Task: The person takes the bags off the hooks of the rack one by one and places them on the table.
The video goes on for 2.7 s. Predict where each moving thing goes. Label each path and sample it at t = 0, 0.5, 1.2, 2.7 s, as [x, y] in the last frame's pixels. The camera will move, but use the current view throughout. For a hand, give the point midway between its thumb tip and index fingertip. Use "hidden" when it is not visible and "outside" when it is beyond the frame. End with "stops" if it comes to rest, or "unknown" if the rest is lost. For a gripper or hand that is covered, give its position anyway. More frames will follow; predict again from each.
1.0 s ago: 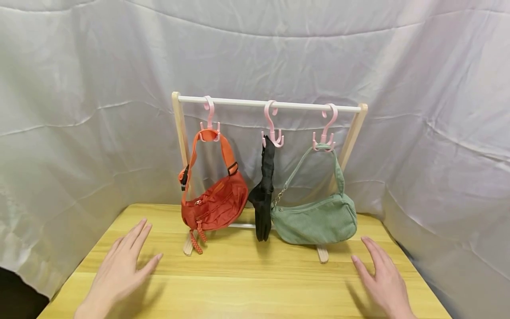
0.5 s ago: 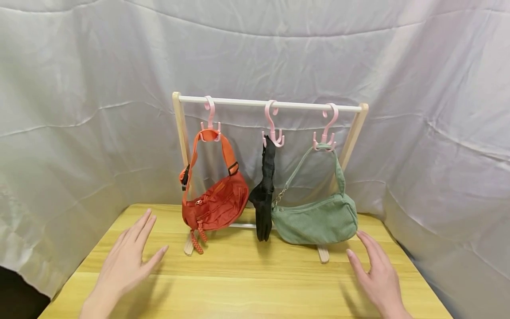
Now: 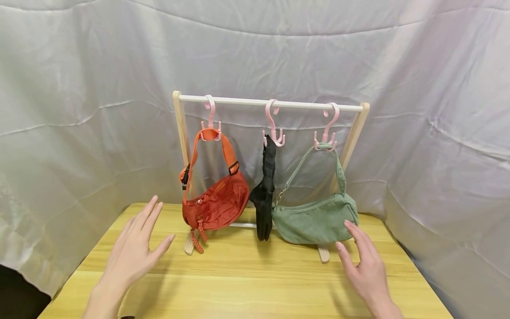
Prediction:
left hand: [171, 219] [175, 207] [183, 189] [205, 136]
right hand: [344, 233] [332, 224] [308, 209] [271, 174]

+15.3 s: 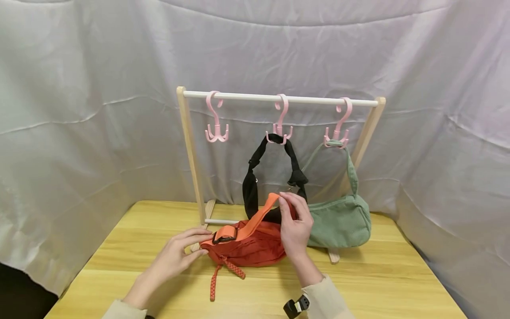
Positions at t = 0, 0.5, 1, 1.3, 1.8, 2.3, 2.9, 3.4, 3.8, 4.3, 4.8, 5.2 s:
red-orange waist bag: [250, 246] [255, 247] [253, 256] [251, 259] [247, 260] [240, 259] [234, 257] [233, 256] [232, 258] [231, 261] [219, 268] [206, 272]
left hand: [211, 245] [214, 243] [210, 233] [207, 231] [205, 224] [200, 215] [197, 211] [190, 209] [188, 209] [187, 213] [173, 221] [158, 225]
right hand: [282, 197] [296, 207] [304, 213] [307, 219] [308, 227] [299, 239] [285, 246] [283, 250] [284, 251] [284, 252] [273, 251] [258, 251]

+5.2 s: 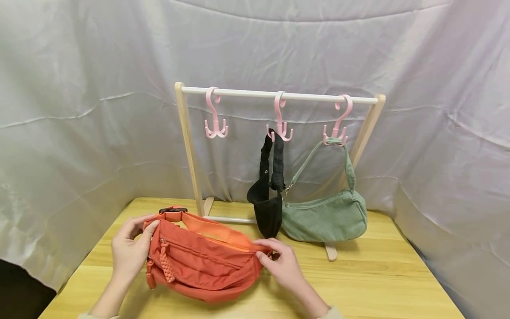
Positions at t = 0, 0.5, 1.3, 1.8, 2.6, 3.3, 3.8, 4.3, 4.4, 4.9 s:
red-orange waist bag: [203, 268] [183, 269] [160, 263] [151, 266] [143, 274] stops
left hand: [156, 220] [136, 225] [120, 218] [113, 224] [105, 238] [103, 242] [102, 238] [109, 236] [112, 236] [129, 234]
right hand: [255, 248] [235, 247] [208, 243] [197, 245] [190, 251] [190, 254] [192, 250] [197, 248] [198, 248] [207, 247]

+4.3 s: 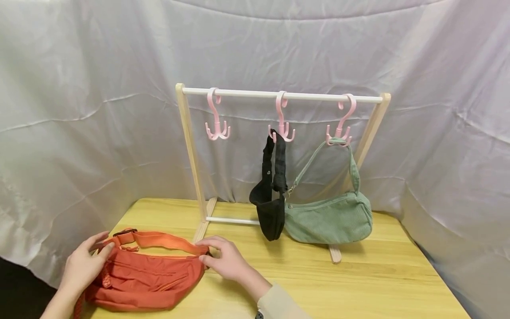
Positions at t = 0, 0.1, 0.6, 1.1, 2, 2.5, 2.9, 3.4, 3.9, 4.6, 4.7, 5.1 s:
left hand: [112, 237] [115, 236] [131, 235] [152, 236] [202, 234] [224, 231] [237, 221] [247, 204] [253, 187] [257, 157] [258, 153] [260, 140]
right hand: [199, 250] [200, 249] [208, 248] [224, 249] [256, 237] [268, 227] [278, 215] [282, 195] [289, 166] [290, 134] [289, 131] [284, 114]

